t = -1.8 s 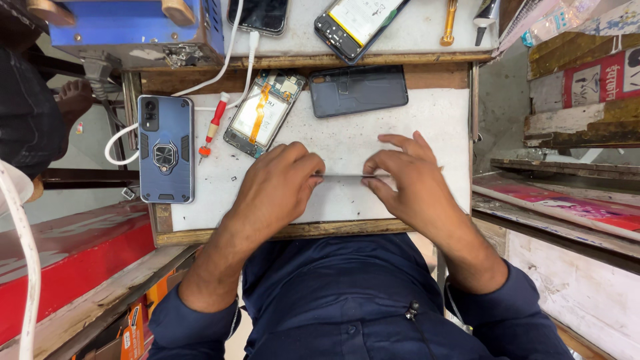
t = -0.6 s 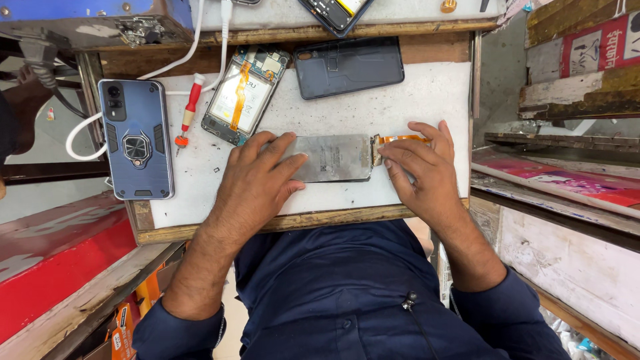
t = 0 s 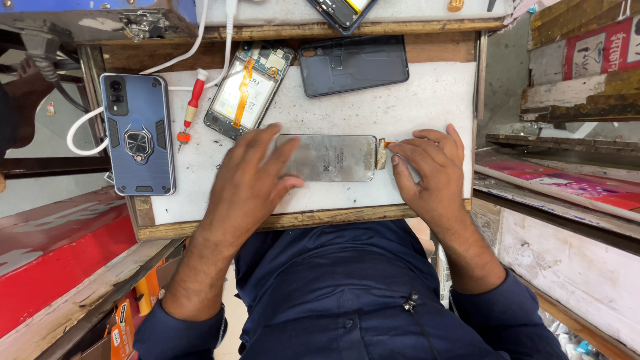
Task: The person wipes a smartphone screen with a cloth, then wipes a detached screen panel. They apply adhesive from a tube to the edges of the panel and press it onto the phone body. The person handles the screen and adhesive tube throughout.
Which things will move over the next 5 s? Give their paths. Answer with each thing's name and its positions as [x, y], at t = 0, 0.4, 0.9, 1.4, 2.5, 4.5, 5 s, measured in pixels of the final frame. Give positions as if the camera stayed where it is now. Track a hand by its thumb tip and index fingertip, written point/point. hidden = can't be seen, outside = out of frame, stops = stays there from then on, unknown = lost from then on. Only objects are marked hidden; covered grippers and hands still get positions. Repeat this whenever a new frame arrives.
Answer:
left hand: [299, 185]/[291, 143] [288, 186]/[271, 157] [291, 184]/[278, 160] [292, 184]/[280, 160] [287, 182]/[279, 160] [290, 146]/[264, 108] [200, 142]/[193, 133]
right hand: [395, 159]/[391, 149] [365, 183]/[368, 147] [363, 184]/[366, 147] [364, 183]/[367, 148] [349, 183]/[347, 154] [547, 311]/[487, 315] outside

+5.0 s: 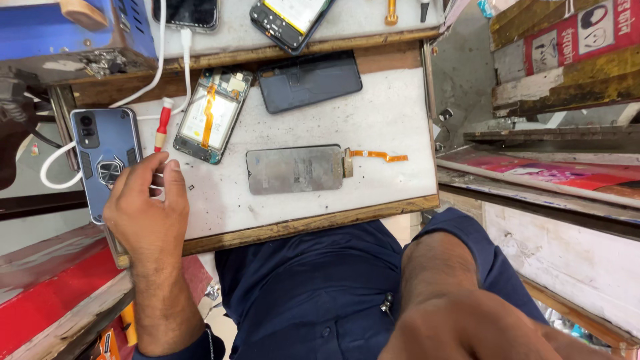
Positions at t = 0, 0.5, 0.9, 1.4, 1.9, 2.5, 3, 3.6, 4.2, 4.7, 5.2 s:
silver-backed display panel with orange flex cable: [296, 169] [296, 169] [296, 169] [304, 165] [305, 167] [295, 167] [295, 167] [292, 168] [293, 182] [303, 194] [298, 188]
adhesive tube: outside outside outside outside [415, 61] [290, 208] [224, 182] [242, 166] [240, 189] [308, 157] [329, 157]
small black tube cap: [424, 12] [424, 12] [424, 12] [413, 61] [403, 101] [312, 241] [247, 154] [244, 130] hidden hidden [354, 160]
left hand: [173, 166]/[164, 158] [182, 173]/[179, 168] [202, 179]/[193, 169] [310, 193]/[309, 160] [310, 195]/[308, 162] [285, 222]/[284, 205] [214, 194]/[203, 174] [243, 194]/[243, 161] [244, 188]/[237, 178] [304, 159]/[311, 142] [336, 170]/[323, 146]
right hand: [579, 357]/outside outside [455, 43]/[469, 20] [420, 4]/outside [411, 83]/[417, 69] [327, 220]/[317, 205] [369, 167]/[355, 143] [359, 169]/[348, 157] [356, 201]/[345, 197] [379, 176]/[365, 174] [346, 170]/[350, 157]

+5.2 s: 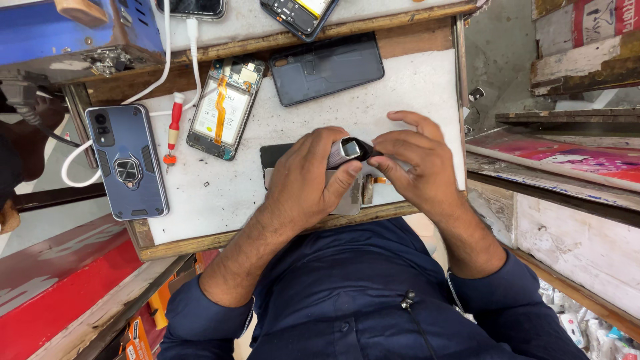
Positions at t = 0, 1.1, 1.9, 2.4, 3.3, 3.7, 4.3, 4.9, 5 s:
adhesive tube: [349, 151] [318, 160] [341, 159] [343, 158] [342, 151] [342, 145] [342, 143] [347, 172] [347, 172]
small black tube cap: [376, 154] [400, 166] [412, 159] stops
left hand: [357, 165]/[342, 139] [326, 168]/[320, 137] [347, 167]/[343, 145] [346, 168]/[343, 144] [346, 160]/[342, 138] [345, 155]/[341, 132] [345, 152]/[341, 129] [346, 178]/[346, 156] [345, 180]/[346, 156]
right hand: [367, 163]/[372, 149] [394, 171]/[394, 168] [409, 165]/[404, 163] stops

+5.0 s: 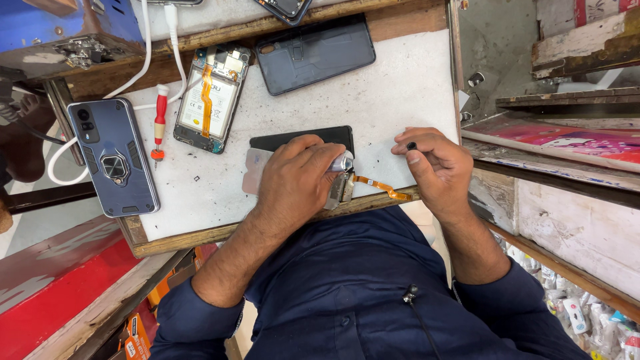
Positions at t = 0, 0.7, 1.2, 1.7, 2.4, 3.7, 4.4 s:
adhesive tube: [341, 162] [341, 160] [342, 167] [318, 139] [345, 149] [210, 149] [175, 173]
small black tube cap: [411, 146] [410, 146] [409, 146] [391, 152] [383, 159] [398, 117] [397, 112]
left hand: [340, 170]/[340, 146] [340, 167]/[339, 145] [339, 172]/[340, 150] [325, 144]/[327, 122] [354, 155]/[355, 132] [208, 149]/[196, 131] [291, 200]/[300, 166]
right hand: [409, 153]/[403, 152] [408, 153]/[402, 152] [407, 152]/[401, 152] [382, 159]/[386, 154] [377, 166]/[381, 159] [394, 125]/[402, 114] [369, 193]/[372, 176]

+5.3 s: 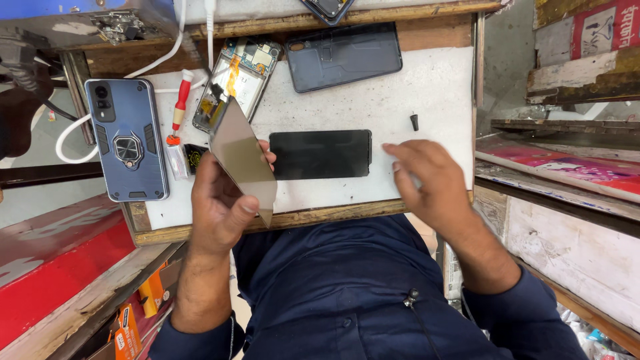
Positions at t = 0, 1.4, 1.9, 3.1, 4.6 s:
left hand: [257, 202]/[244, 141] [249, 193]/[256, 141] stops
right hand: [400, 164]/[388, 145] [399, 160]/[373, 140] [406, 172]/[375, 158] [403, 159]/[373, 146] [397, 157]/[372, 157]

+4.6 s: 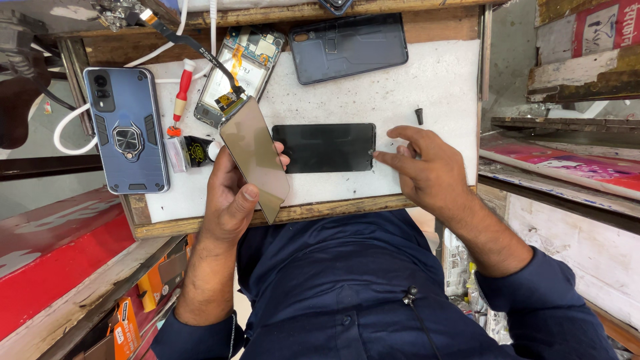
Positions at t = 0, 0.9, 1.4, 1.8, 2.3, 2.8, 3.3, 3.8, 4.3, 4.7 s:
right hand: [399, 153]/[374, 153] [404, 151]/[377, 136] [401, 149]/[380, 134] [402, 154]/[377, 150] [397, 160]/[375, 162] [404, 159]/[378, 153] [402, 155]/[378, 142] [402, 148]/[376, 130] stops

